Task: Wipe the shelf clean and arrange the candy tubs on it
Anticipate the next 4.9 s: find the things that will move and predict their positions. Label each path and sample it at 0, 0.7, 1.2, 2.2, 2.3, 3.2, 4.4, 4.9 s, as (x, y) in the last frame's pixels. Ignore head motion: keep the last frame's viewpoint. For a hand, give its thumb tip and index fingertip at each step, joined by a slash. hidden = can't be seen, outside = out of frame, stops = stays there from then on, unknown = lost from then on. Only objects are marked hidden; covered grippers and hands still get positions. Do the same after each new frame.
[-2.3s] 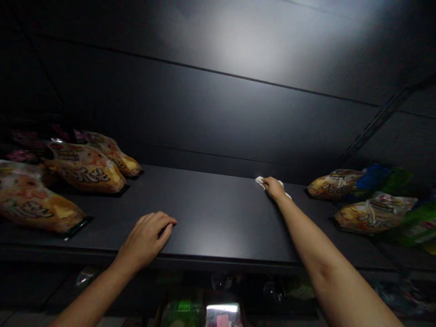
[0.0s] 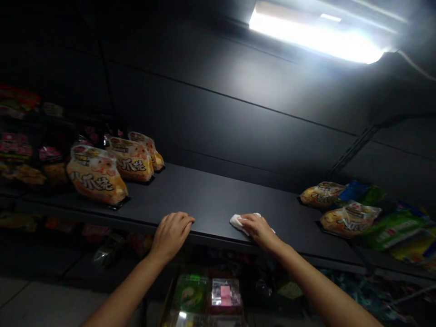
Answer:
white cleaning cloth: (247, 223) (242, 185) (232, 226) (226, 187) (223, 195) (218, 177) (203, 174) (177, 195)
left hand: (189, 222)/(193, 221) (183, 229)/(189, 227) (180, 227)/(185, 227) (167, 201)/(163, 209) (167, 201)/(163, 210) (166, 200)/(162, 209) (164, 200)/(161, 208) (157, 201)/(160, 203)
right hand: (243, 226)/(237, 222) (235, 184)/(233, 183) (227, 232)/(219, 226) (220, 187)/(217, 184) (216, 197)/(212, 194) (212, 176)/(211, 176) (196, 173)/(195, 172) (163, 204)/(158, 202)

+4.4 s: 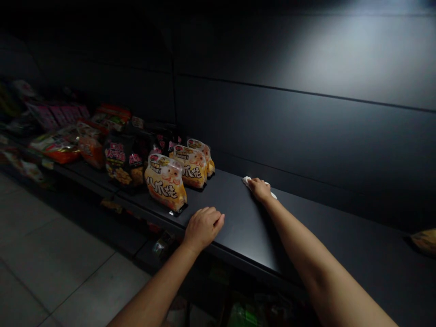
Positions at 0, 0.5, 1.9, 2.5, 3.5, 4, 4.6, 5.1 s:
white cleaning cloth: (256, 185) (234, 211) (232, 219) (399, 307) (404, 241) (316, 208) (240, 180) (243, 191)
left hand: (222, 215)/(218, 223) (218, 218)/(219, 220) (216, 220)/(221, 210) (224, 217)/(224, 212) unknown
right hand: (249, 183)/(247, 182) (220, 219)/(214, 214) (212, 224)/(209, 218) (387, 308)/(368, 283) (394, 233)/(387, 231) (307, 200)/(305, 200) (233, 177)/(233, 178) (239, 195)/(233, 192)

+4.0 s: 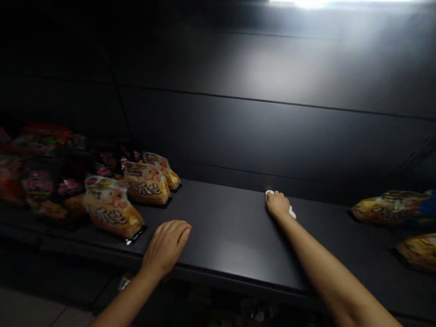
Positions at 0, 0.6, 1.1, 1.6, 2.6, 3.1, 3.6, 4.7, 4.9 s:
white cleaning cloth: (278, 202) (207, 188) (209, 199) (315, 222) (215, 205) (203, 220) (334, 245) (195, 230) (180, 231)
left hand: (188, 231)/(191, 229) (183, 230)/(187, 232) (183, 231)/(185, 236) (187, 233)/(187, 235) (180, 232)/(183, 235) (180, 232)/(182, 236) (185, 235)/(184, 236) (174, 243)/(182, 233) (172, 245)/(182, 236)
right hand: (270, 196)/(269, 197) (199, 186)/(201, 187) (205, 204)/(200, 202) (307, 221)/(300, 213) (205, 208)/(204, 201) (193, 229)/(187, 220) (323, 243)/(314, 231) (173, 241)/(173, 230) (164, 250)/(162, 244)

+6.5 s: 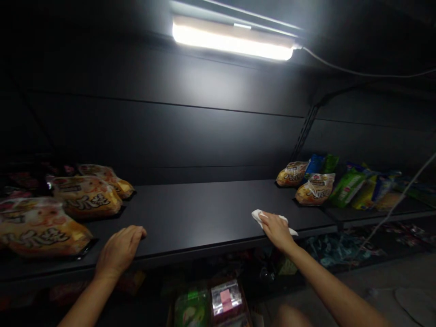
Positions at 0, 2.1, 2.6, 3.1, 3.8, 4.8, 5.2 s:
white cleaning cloth: (270, 221) (270, 203) (262, 186) (247, 209) (234, 190) (224, 230) (218, 203)
right hand: (264, 224)/(258, 216) (264, 204)/(260, 198) (255, 185)/(254, 181) (242, 214)/(236, 207) (228, 192)/(226, 187) (221, 241)/(212, 232) (212, 209)/(207, 202)

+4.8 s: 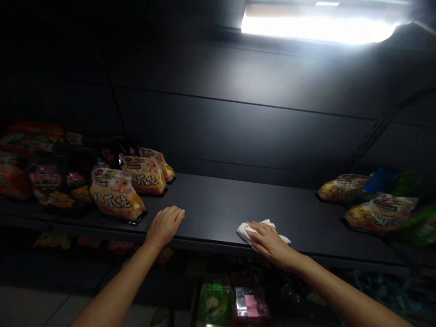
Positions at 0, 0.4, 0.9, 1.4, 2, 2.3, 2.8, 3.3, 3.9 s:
white cleaning cloth: (258, 233) (250, 203) (241, 193) (239, 233) (229, 196) (228, 189) (214, 221) (210, 205) (203, 196)
right hand: (254, 243)/(244, 232) (243, 207)/(239, 200) (233, 195)/(232, 189) (234, 247)/(224, 235) (222, 199)/(219, 192) (219, 190)/(219, 185) (206, 233)/(199, 223) (201, 212)/(197, 205) (193, 200)/(191, 194)

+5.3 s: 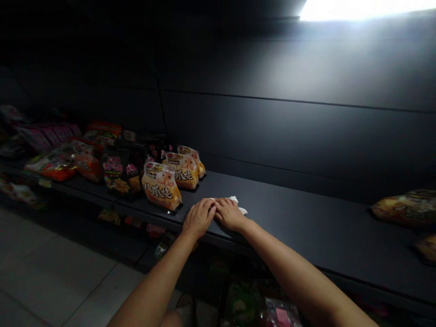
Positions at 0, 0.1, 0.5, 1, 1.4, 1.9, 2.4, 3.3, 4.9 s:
white cleaning cloth: (228, 205) (230, 211) (277, 223) (294, 232) (308, 240) (252, 203) (367, 231) (245, 184) outside
left hand: (214, 208)/(216, 203) (214, 208)/(216, 205) (216, 209)/(215, 213) stops
right hand: (214, 211)/(212, 203) (215, 216)/(212, 208) (268, 227)/(263, 215) unknown

